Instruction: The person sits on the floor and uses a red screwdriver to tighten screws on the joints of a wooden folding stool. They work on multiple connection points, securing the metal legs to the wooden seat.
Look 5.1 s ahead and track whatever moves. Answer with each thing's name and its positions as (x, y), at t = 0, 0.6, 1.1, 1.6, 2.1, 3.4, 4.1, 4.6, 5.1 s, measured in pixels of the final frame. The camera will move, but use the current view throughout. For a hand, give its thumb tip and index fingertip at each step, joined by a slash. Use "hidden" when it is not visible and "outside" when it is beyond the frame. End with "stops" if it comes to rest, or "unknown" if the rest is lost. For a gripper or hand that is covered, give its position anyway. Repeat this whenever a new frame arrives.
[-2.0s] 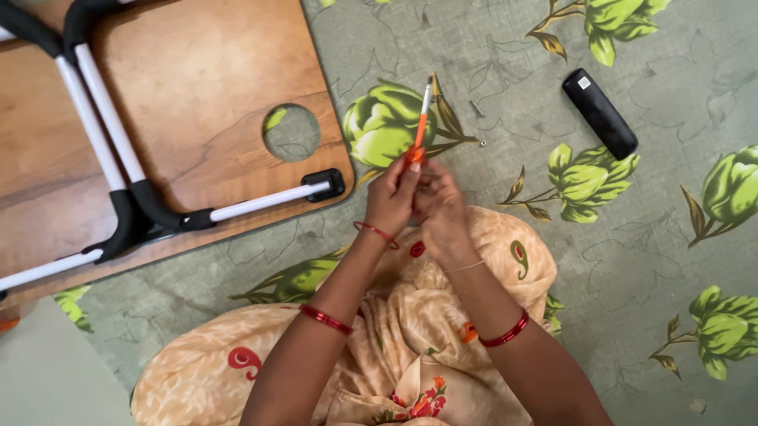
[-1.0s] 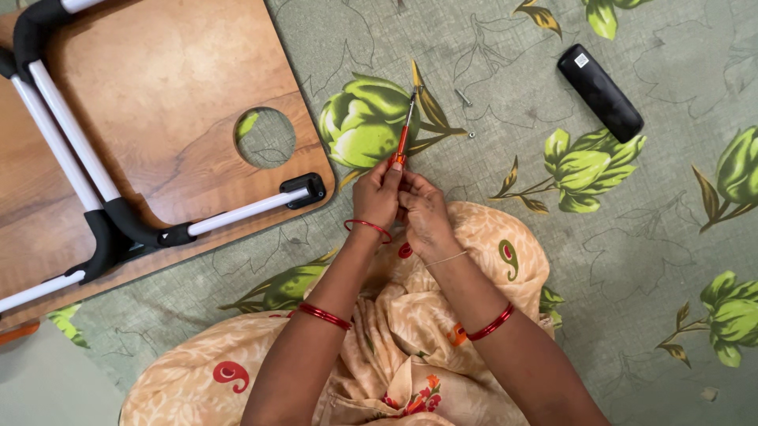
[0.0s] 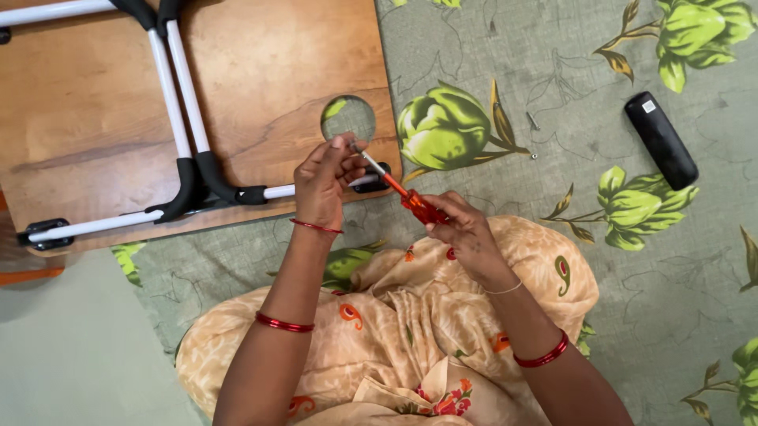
red screwdriver: (409, 198) (402, 199) (413, 186) (455, 138) (425, 140) (386, 146) (376, 178) (370, 169) (366, 175)
small dark screw: (353, 146) (341, 152) (340, 150) (367, 147) (368, 157) hidden hidden hidden hidden
left hand: (335, 141)/(350, 137) (330, 147)/(341, 149) (331, 145)/(340, 147) (334, 147)/(345, 151) (349, 156)/(351, 146) (370, 159)/(368, 134) (392, 183)/(386, 167) (386, 177)/(382, 160) (386, 175)/(381, 162)
right hand: (426, 228)/(419, 201) (421, 226)/(415, 197) (452, 204)/(457, 187) (503, 135)/(523, 119) (450, 129)/(456, 111) (382, 153)/(397, 121) (365, 166)/(387, 152) (358, 176)/(384, 154) (363, 170)/(377, 158)

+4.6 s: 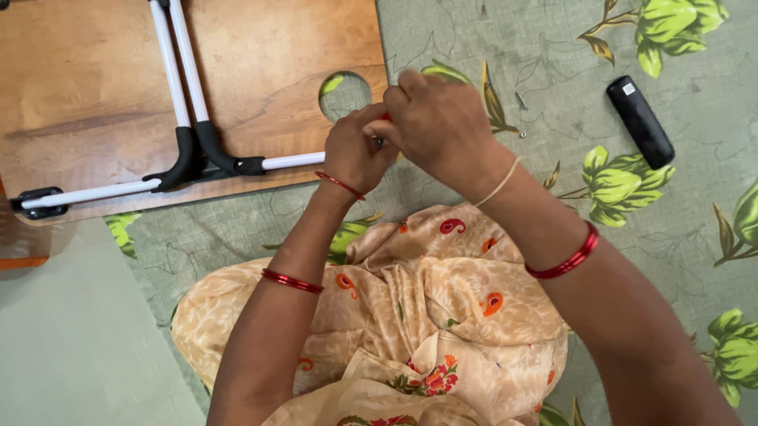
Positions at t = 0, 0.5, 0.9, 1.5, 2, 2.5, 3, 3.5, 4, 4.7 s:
red screwdriver: (385, 122) (382, 127) (384, 117) (389, 105) (400, 119) (390, 112) (385, 124) (382, 112) (394, 116) (385, 124)
left hand: (397, 138)/(393, 121) (396, 137)/(391, 125) (396, 135)/(389, 124) (399, 128)/(395, 104) (408, 129)/(401, 110) (398, 132)/(391, 122) (395, 137)/(390, 125) (391, 130)/(385, 119) (403, 142)/(391, 134) (394, 141)/(385, 134)
right hand: (374, 128)/(398, 107) (379, 122)/(392, 110) (370, 124)/(395, 105) (372, 114)/(409, 92) (398, 97)/(419, 86) (397, 127)/(385, 111) (399, 132)/(381, 120) (369, 109)/(389, 94) (404, 137)/(384, 115) (361, 138)/(400, 109)

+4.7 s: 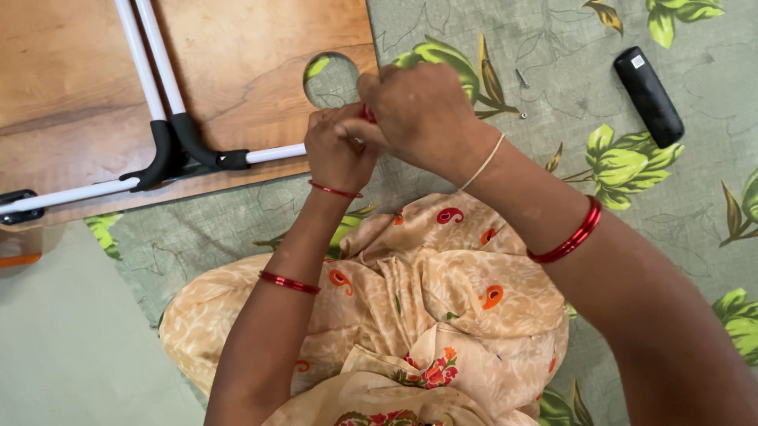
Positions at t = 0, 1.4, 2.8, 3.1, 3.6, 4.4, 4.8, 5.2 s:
red screwdriver: (368, 115) (366, 111) (403, 122) (430, 33) (550, 64) (575, 31) (576, 30) (524, 64)
small dark screw: hidden hidden hidden hidden hidden (510, 64) (490, 66) (420, 103)
left hand: (381, 132)/(371, 125) (379, 122)/(375, 113) (394, 143)/(391, 97) (382, 150)/(363, 100) (461, 148)/(455, 117) (477, 156)/(467, 125) (453, 130)/(449, 117) (413, 112)/(414, 103)
right hand: (343, 131)/(383, 98) (376, 117)/(384, 106) (383, 125)/(401, 120) (427, 7)/(449, 42) (573, 44)/(571, 52) (585, 13)/(587, 17) (600, 9)/(596, 20) (568, 38)/(553, 51)

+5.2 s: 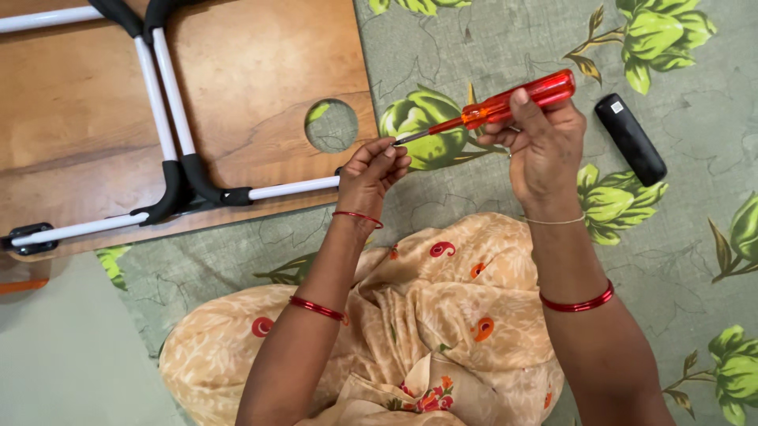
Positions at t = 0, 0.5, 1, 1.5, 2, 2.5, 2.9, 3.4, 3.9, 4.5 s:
red screwdriver: (486, 112) (450, 123) (399, 126) (352, 147) (329, 158) (329, 160) (302, 174) (290, 177) (300, 181) (322, 170)
small dark screw: (394, 143) (365, 167) (320, 155) hidden hidden hidden hidden hidden hidden hidden
left hand: (390, 150)/(392, 140) (362, 170)/(370, 164) (329, 149)/(339, 141) (289, 144)/(294, 136) (295, 144)/(302, 140) (329, 178)/(328, 150) (341, 177)/(339, 155) (342, 180)/(341, 153) (346, 182)/(345, 157) (347, 182)/(343, 149)
right hand: (523, 92)/(511, 102) (489, 99)/(477, 111) (419, 120)/(434, 105) (346, 157)/(351, 141) (325, 173)/(326, 148) (319, 171)/(329, 133) (320, 185)/(299, 160) (297, 191)/(291, 177) (314, 192)/(300, 175) (322, 170)/(330, 155)

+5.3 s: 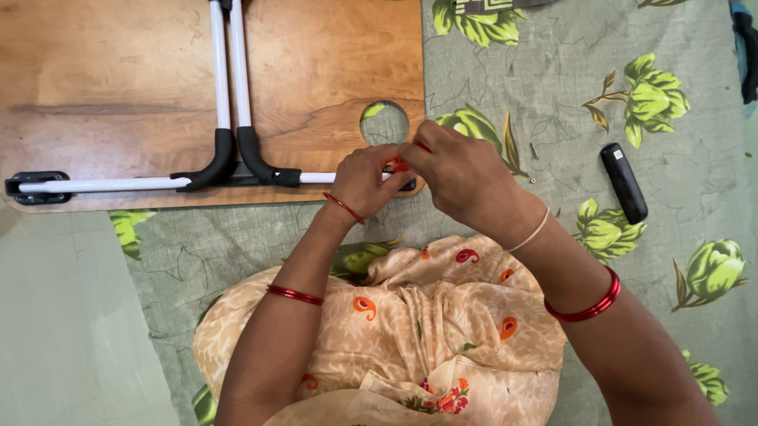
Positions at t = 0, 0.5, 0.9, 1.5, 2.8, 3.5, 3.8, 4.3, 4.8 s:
red screwdriver: (404, 161) (410, 161) (393, 169) hidden (400, 170) (397, 176) (409, 175) (434, 155) (421, 152)
left hand: (408, 177)/(407, 156) (412, 175)/(413, 157) (406, 175)/(405, 166) (414, 175)/(409, 163) (412, 177)/(407, 165) (401, 182)/(407, 164) (395, 173)/(403, 155) (331, 110)/(334, 103) (377, 166)/(382, 156)
right hand: (417, 171)/(406, 158) (427, 172)/(411, 162) (399, 159)/(413, 154) (406, 153)/(416, 149) (422, 179)/(421, 168) (421, 187)/(420, 173) (424, 173)/(425, 163) (435, 158)/(447, 143) (432, 157)/(439, 143)

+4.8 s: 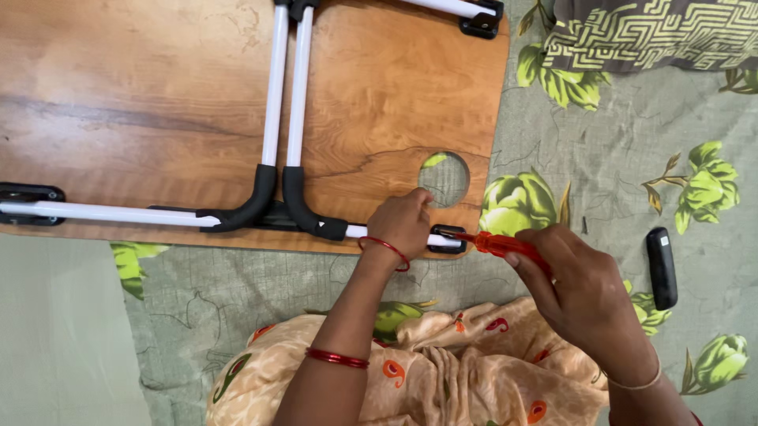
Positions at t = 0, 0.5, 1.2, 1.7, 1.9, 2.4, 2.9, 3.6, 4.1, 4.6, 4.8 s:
red screwdriver: (497, 245) (489, 249) (531, 186) (522, 194) (532, 195) (647, 262) (587, 283) (577, 271) (523, 252) (505, 246) (503, 247)
wooden folding stool with metal legs: (267, 118) (267, 118) (267, 118) (262, 102) (258, 90) (269, 95) (214, 84) stops
small metal screw: (581, 260) (581, 260) (581, 260) (581, 260) (581, 260) (581, 260) (581, 260) hidden hidden (470, 175) (471, 178)
left hand: (420, 213)/(426, 199) (424, 216)/(428, 196) (425, 220)/(431, 196) (411, 241)/(410, 228) (428, 223)/(429, 212) (486, 221)/(500, 201) (527, 248)/(533, 238) (529, 254)/(527, 253) (431, 174)/(429, 170) (439, 176)/(435, 172) (443, 174)/(433, 177)
right hand: (512, 257)/(521, 240) (509, 267)/(515, 256) (595, 206)/(595, 210) (559, 228)/(543, 219) (556, 243)/(540, 220) (620, 297)/(627, 274) (579, 295)/(576, 296) (575, 284)/(569, 280) (525, 273)/(515, 263) (504, 263)/(496, 259) (501, 263)/(493, 259)

